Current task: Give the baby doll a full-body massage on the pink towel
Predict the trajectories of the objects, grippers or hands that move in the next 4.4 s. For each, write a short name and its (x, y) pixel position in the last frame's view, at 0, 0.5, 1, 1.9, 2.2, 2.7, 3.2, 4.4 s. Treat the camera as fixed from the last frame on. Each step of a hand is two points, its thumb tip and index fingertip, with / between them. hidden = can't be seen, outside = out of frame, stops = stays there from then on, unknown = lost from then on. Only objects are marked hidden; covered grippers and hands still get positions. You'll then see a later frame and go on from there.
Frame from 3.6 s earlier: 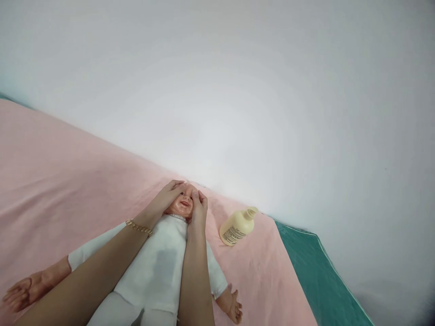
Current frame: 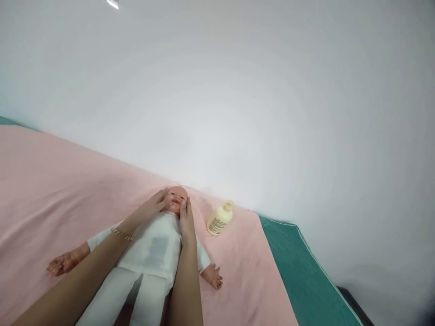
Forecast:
left hand: (174, 198)/(175, 195) (173, 206)/(171, 190) (169, 200)/(167, 188) stops
right hand: (184, 201)/(187, 196) (172, 208)/(187, 197) (179, 204)/(188, 195) stops

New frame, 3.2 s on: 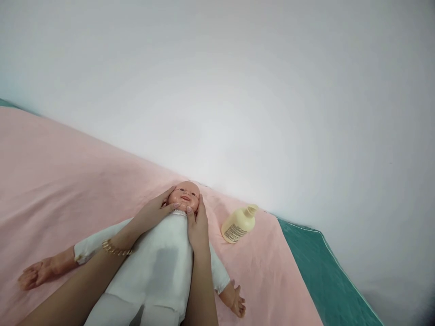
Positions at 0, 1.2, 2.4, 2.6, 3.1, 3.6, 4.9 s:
right hand: (190, 205)/(201, 193) (188, 204)/(201, 192) (193, 203)/(201, 192) (198, 201)/(201, 192) (185, 205)/(201, 192) (196, 201)/(202, 192) (200, 203)/(201, 193)

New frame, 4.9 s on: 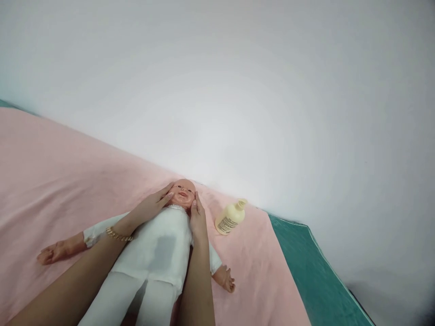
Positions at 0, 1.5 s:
left hand: (173, 191)/(174, 182) (246, 198)/(242, 196)
right hand: (195, 197)/(197, 190) (236, 215)/(247, 199)

